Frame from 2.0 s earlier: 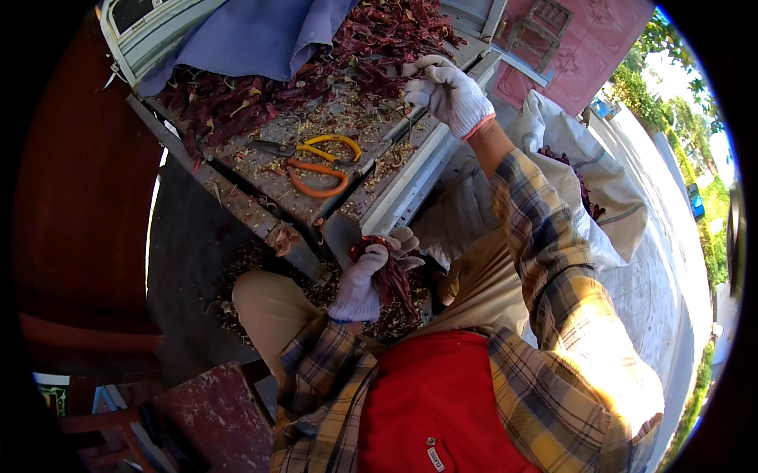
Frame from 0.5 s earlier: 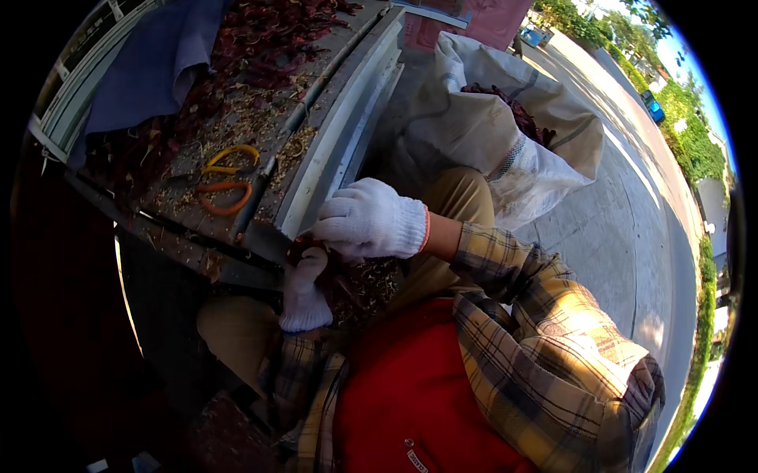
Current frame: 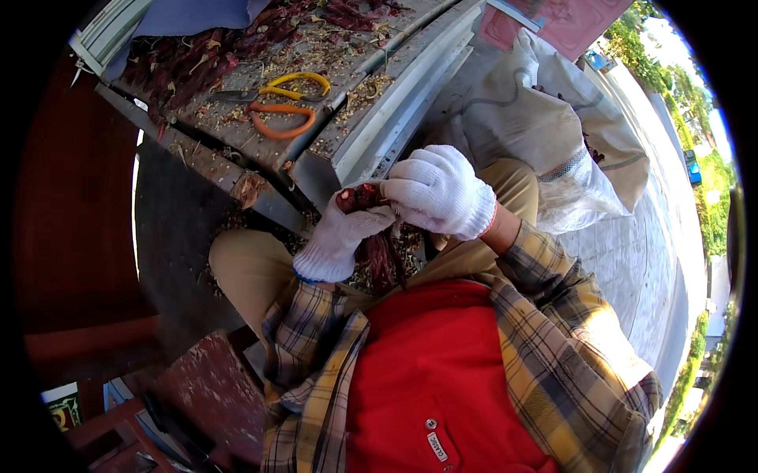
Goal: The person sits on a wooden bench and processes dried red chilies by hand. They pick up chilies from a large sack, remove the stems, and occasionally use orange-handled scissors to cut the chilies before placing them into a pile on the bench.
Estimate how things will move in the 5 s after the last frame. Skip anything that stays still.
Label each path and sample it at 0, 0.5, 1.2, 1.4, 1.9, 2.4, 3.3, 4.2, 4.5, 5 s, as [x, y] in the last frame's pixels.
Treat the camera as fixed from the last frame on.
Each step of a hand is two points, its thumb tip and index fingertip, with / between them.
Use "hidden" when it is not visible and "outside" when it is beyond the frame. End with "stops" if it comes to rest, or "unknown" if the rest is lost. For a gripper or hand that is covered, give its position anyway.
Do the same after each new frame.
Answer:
bunch of dried red chilies: [367, 209] [370, 206] [363, 213] [363, 213] [378, 221] [362, 215] [371, 210] [384, 217] [370, 208] [369, 206]
left hand: [386, 210]/[395, 201] [385, 209]/[392, 186] [382, 215]/[386, 202] [382, 217]/[386, 203] [407, 233]/[404, 203] [333, 199]/[356, 189] [384, 218]/[384, 200] [387, 222]/[390, 212] [381, 209]/[385, 188] [388, 204]/[386, 185]
right hand: [399, 206]/[392, 193] [417, 142]/[413, 156] [384, 25]/[377, 16] [382, 22]/[375, 13] [458, 145]/[458, 145] [391, 180]/[381, 169] [379, 172]/[379, 177] [392, 185]/[387, 180] [397, 173]/[385, 168] [389, 180]/[375, 171]

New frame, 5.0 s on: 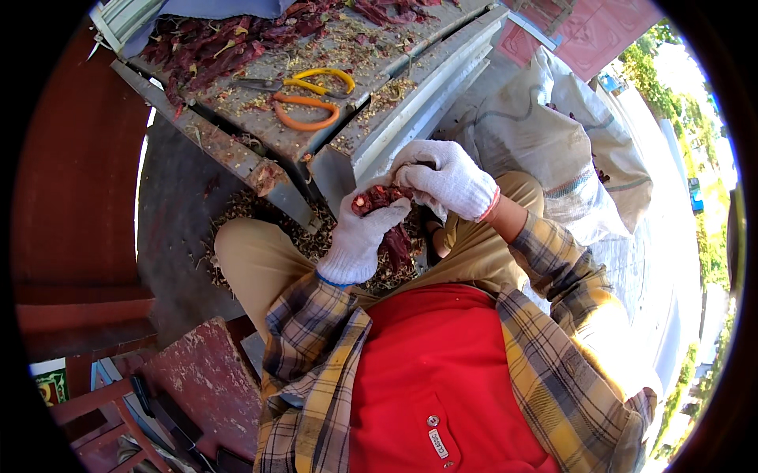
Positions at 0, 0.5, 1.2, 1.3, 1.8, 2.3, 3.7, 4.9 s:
orange and yellow handled scissors: [296, 92] [292, 96] [465, 189] [465, 204] [443, 207] [442, 216] [318, 90] [318, 90]
bunch of dried red chilies: [384, 206] [373, 205] [358, 209] [361, 210] [371, 226] [370, 227] [370, 232] [378, 236]
left hand: [402, 206]/[402, 187] [396, 204]/[383, 177] [379, 207]/[361, 179] [381, 208]/[363, 179] [384, 219]/[367, 191] [391, 223]/[375, 194] [395, 230]/[377, 198] [393, 230]/[383, 205]
right hand: [406, 182]/[393, 173] [315, 101]/[325, 87] [458, 210]/[464, 172] [464, 237]/[470, 184] [449, 223]/[452, 184] [436, 241]/[447, 196] [375, 220]/[377, 196] [397, 217]/[390, 202]

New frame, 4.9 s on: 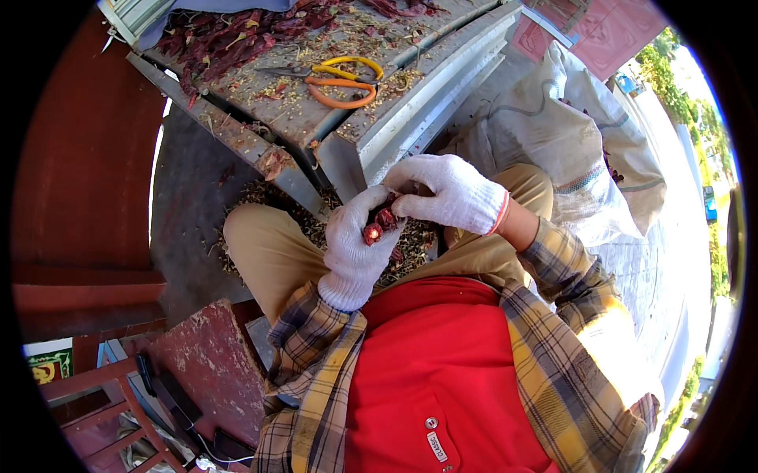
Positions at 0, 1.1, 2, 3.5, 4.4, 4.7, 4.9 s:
bunch of dried red chilies: [383, 222] [369, 201] [454, 159] hidden hidden hidden hidden
bunch of dried red chilies: hidden hidden hidden hidden [407, 151] [393, 157] [396, 161]
left hand: [399, 218]/[389, 192] [370, 204]/[370, 183] [438, 175]/[438, 151] [444, 217]/[447, 187] [382, 143]/[404, 139] [387, 158]/[393, 153] [408, 168]/[413, 160]
right hand: [401, 203]/[395, 189] [380, 245]/[389, 177] [448, 188]/[455, 136] [436, 14]/[440, 14] [422, 197]/[433, 185] [407, 196]/[416, 172] [409, 166]/[406, 146]

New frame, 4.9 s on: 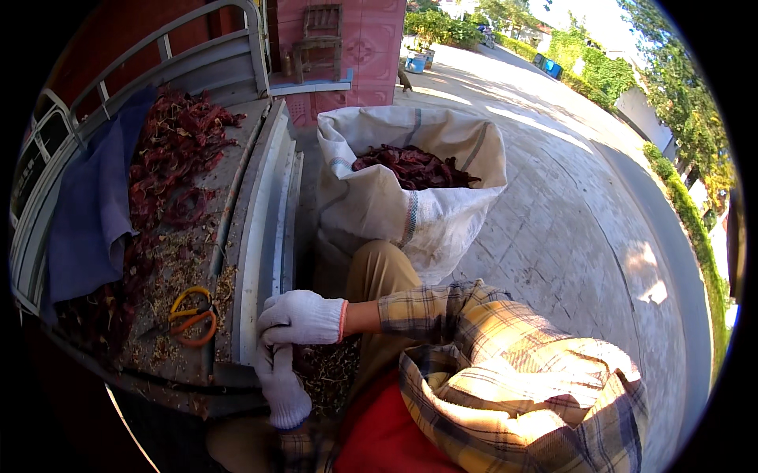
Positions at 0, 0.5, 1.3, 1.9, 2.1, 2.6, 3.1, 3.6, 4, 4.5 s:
bunch of dried red chilies: [267, 348] [277, 352] [294, 357] [274, 354] [274, 358] [283, 375] [287, 370] [284, 373] [278, 362] [285, 361]
dried red chili: hidden hidden hidden hidden hidden hidden hidden [180, 220] [207, 241] [287, 357]
left hand: [279, 344]/[278, 333] [280, 353]/[281, 341] [266, 347]/[279, 332] [262, 345]/[267, 322] [263, 346]/[263, 338] [262, 358]/[271, 348] [269, 354]/[281, 345] [268, 359]/[277, 350] [256, 345]/[265, 335] [264, 351]/[265, 335]
right hand: [273, 350]/[263, 334] [220, 208]/[211, 196] [202, 193]/[190, 183] [308, 358]/[297, 364] [291, 339]/[275, 348] [184, 230]/[173, 226] [186, 235]/[178, 228] [190, 222]/[182, 215] [218, 244]/[202, 235] [305, 351]/[283, 351]

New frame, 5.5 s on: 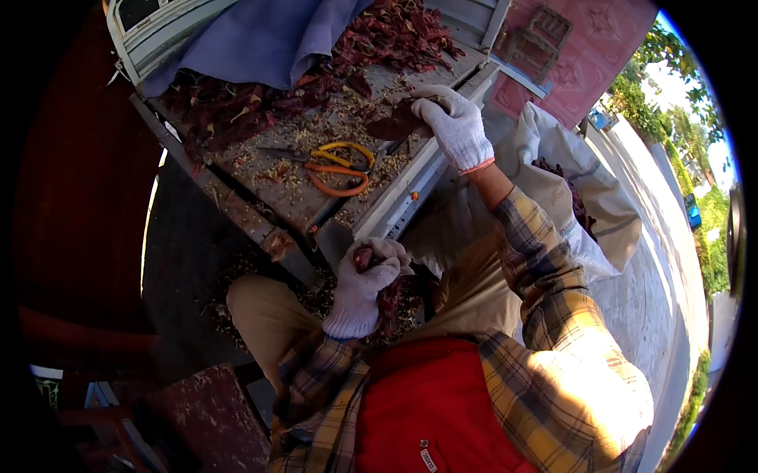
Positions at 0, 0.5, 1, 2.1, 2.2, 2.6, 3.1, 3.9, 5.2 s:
bunch of dried red chilies: [373, 270] [387, 270] [390, 267] [377, 275] [384, 279] [369, 279] [379, 270] [385, 279] [400, 297]
dried red chili: hidden hidden hidden hidden hidden [388, 92] [409, 265] hidden hidden
left hand: [399, 268]/[388, 252] [417, 265]/[399, 248] [418, 270]/[409, 245] [397, 280]/[392, 269] [406, 289]/[401, 273] [392, 276]/[393, 260] [390, 257]/[383, 245] [403, 273]/[401, 251] [415, 312]/[418, 295]
right hand: [419, 104]/[412, 95] [408, 248]/[401, 238] [400, 258]/[398, 249] [388, 98]/[405, 98] [378, 85]/[394, 83] [397, 101]/[404, 98] [424, 278]/[432, 268] [398, 269]/[388, 253] [375, 61]/[375, 26]

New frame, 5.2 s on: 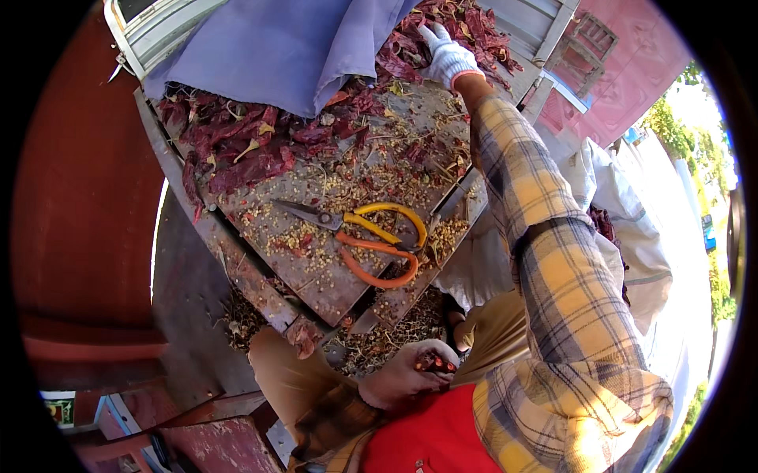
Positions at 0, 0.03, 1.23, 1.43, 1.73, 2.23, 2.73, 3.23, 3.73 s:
bunch of dried red chilies: [434, 365] [433, 364] [435, 362] [434, 364] [440, 365] [439, 368] [437, 373] [427, 363] [413, 349]
pile of dried red chilies: [441, 41] [441, 41] [432, 68] [427, 71] [422, 74] [409, 83] [425, 103] stops
dried red chili: hidden hidden hidden hidden hidden [430, 164] [430, 164] [463, 209] [438, 338]
left hand: [447, 382]/[453, 366] [447, 382]/[454, 365] [447, 381]/[456, 365] [449, 381]/[456, 369] [451, 385]/[457, 373] [453, 380]/[460, 368] [449, 382]/[458, 365] [438, 363]/[446, 346] [418, 344]/[417, 316]
right hand: [418, 67]/[419, 24] [418, 64]/[418, 26] [490, 63]/[495, 54] [480, 67]/[501, 56] [448, 72]/[453, 70] [428, 95]/[426, 87] [460, 153]/[453, 134] [476, 223]/[480, 207] [456, 342]/[455, 334]

